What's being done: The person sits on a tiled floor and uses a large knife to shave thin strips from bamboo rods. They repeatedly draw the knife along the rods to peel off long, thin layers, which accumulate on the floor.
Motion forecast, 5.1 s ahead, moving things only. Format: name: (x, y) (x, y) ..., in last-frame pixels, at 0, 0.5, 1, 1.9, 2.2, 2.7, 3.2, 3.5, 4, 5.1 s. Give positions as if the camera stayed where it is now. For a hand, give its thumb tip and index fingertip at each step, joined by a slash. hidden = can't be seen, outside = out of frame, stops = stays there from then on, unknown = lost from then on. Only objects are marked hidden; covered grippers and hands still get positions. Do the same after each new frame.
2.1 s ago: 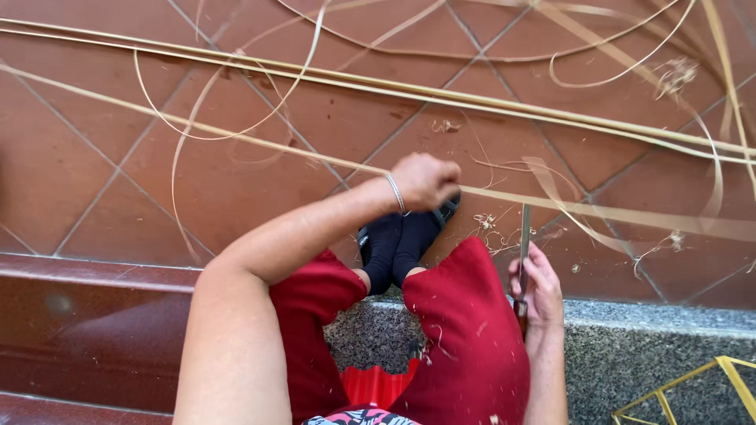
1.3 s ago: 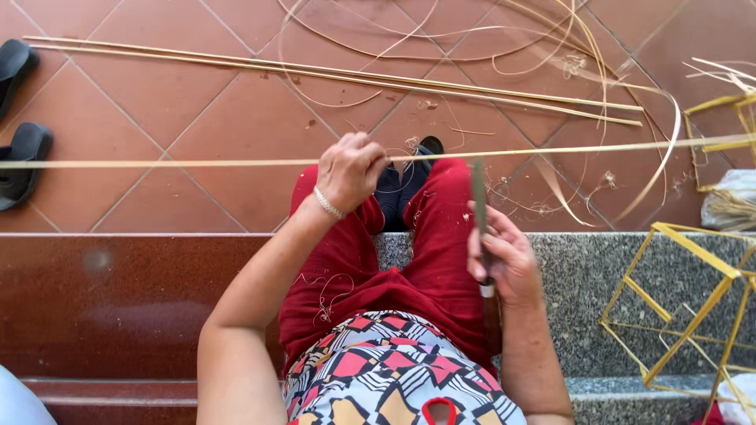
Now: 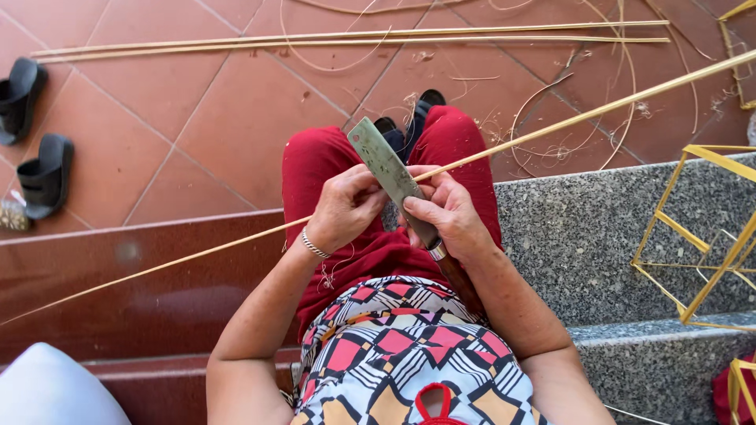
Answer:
cleaver with wooden handle: (423, 222) (435, 217) (471, 204) (489, 195) (435, 213) (439, 217) (472, 204) (513, 192) (558, 185) (613, 226)
long thin bamboo strip: (396, 187) (391, 186) (391, 185) (376, 175) (417, 170) (409, 175) (393, 183) (331, 192) (279, 204) (358, 145)
left hand: (386, 191)/(390, 181) (392, 190)/(394, 183) (356, 198)/(359, 193) (275, 184)/(277, 188) (400, 186)/(402, 174) (410, 184)/(410, 175) (375, 189)/(374, 187) (321, 189)/(321, 196) (292, 196)/(284, 205) (351, 151)/(347, 147)
right hand: (406, 197)/(399, 168) (422, 189)/(418, 171) (472, 173)/(471, 159) (488, 166)/(492, 158) (431, 185)/(433, 170) (431, 190)/(434, 168) (472, 175)/(478, 158) (512, 164)/(521, 152) (570, 159)/(578, 144) (664, 192)/(654, 158)

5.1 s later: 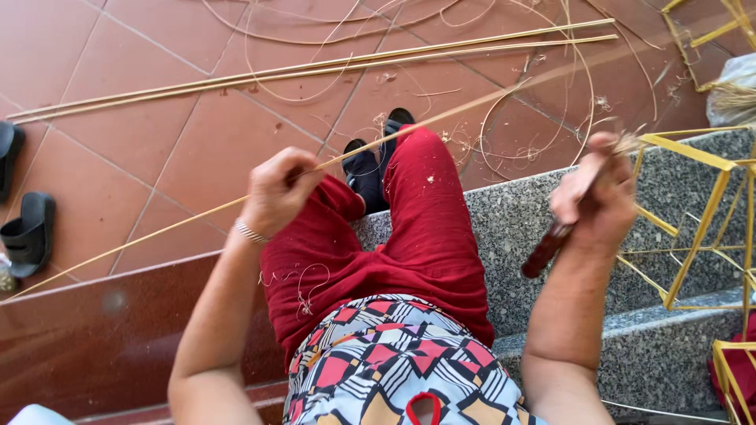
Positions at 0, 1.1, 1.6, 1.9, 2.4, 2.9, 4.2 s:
cleaver with wooden handle: (571, 213) (419, 229) (418, 233) (428, 223) (422, 224) (457, 206) (448, 203)
long thin bamboo strip: (325, 165) (374, 203) (376, 211) (373, 209) (356, 212) (338, 216) (268, 223)
left hand: (319, 172)/(315, 169) (365, 211)/(368, 205) (370, 219)/(369, 213) (353, 222)/(352, 216) (335, 223)/(334, 218) (295, 232)/(296, 227) (341, 204)/(338, 204)
right hand: (609, 174)/(596, 145) (417, 209)/(412, 180) (410, 215)/(407, 198) (425, 203)/(422, 184) (421, 201)/(421, 178) (453, 185)/(450, 164) (445, 179)/(445, 160)

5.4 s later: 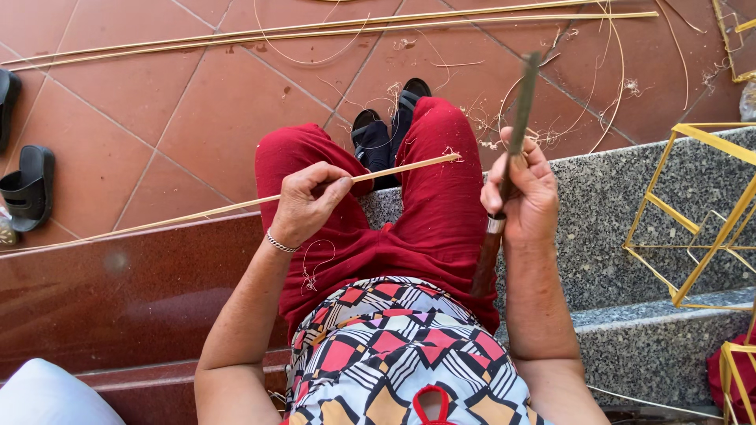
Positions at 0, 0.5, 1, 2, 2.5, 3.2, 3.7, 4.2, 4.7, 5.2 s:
cleaver with wooden handle: (504, 189) (437, 213) (429, 218) (417, 229) (420, 232) (424, 236) stops
long thin bamboo strip: (159, 224) (146, 222) (130, 215) (146, 206) (153, 201) (158, 198) (159, 194) (161, 199) (164, 206) (172, 221)
left hand: (349, 181)/(349, 180) (335, 172)/(333, 175) (380, 171)/(376, 166) (377, 200)/(373, 196) (373, 201)/(372, 200) (377, 209)/(376, 207) (378, 210)/(377, 208) (384, 216)/(379, 212) (387, 221)/(380, 217) (383, 223)/(378, 211)
right hand: (510, 162)/(498, 136) (426, 216)/(428, 144) (427, 213)/(407, 148) (426, 205)/(385, 188) (433, 212)/(388, 196) (440, 220)/(390, 203) (441, 222)/(392, 206) (439, 228)/(393, 207) (438, 227)/(396, 211) (443, 224)/(391, 203)

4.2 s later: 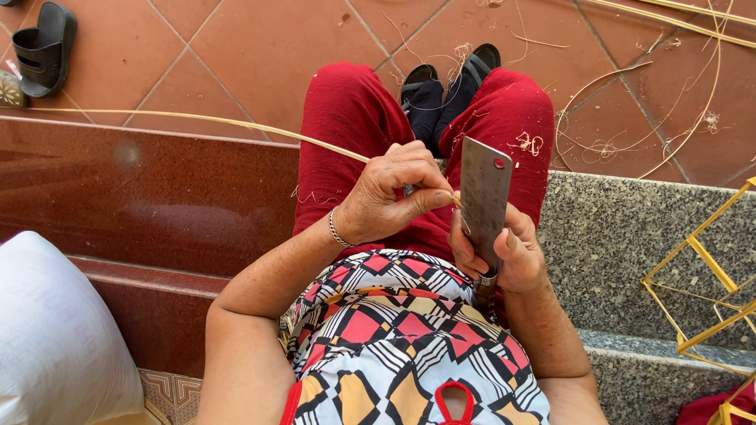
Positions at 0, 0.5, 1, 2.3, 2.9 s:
cleaver with wooden handle: (484, 241) (483, 238) (489, 239) (502, 240) (509, 267)
long thin bamboo strip: (219, 119) (220, 129) (219, 147) (218, 153) (182, 173)
left hand: (451, 203)/(447, 198) (454, 209)/(447, 203) (442, 208)/(438, 195) (447, 213)/(440, 206) (459, 233)/(444, 228)
right hand: (511, 232)/(459, 195) (509, 231)/(461, 200) (518, 230)/(454, 189) (531, 233)/(452, 194) (540, 261)/(463, 215)

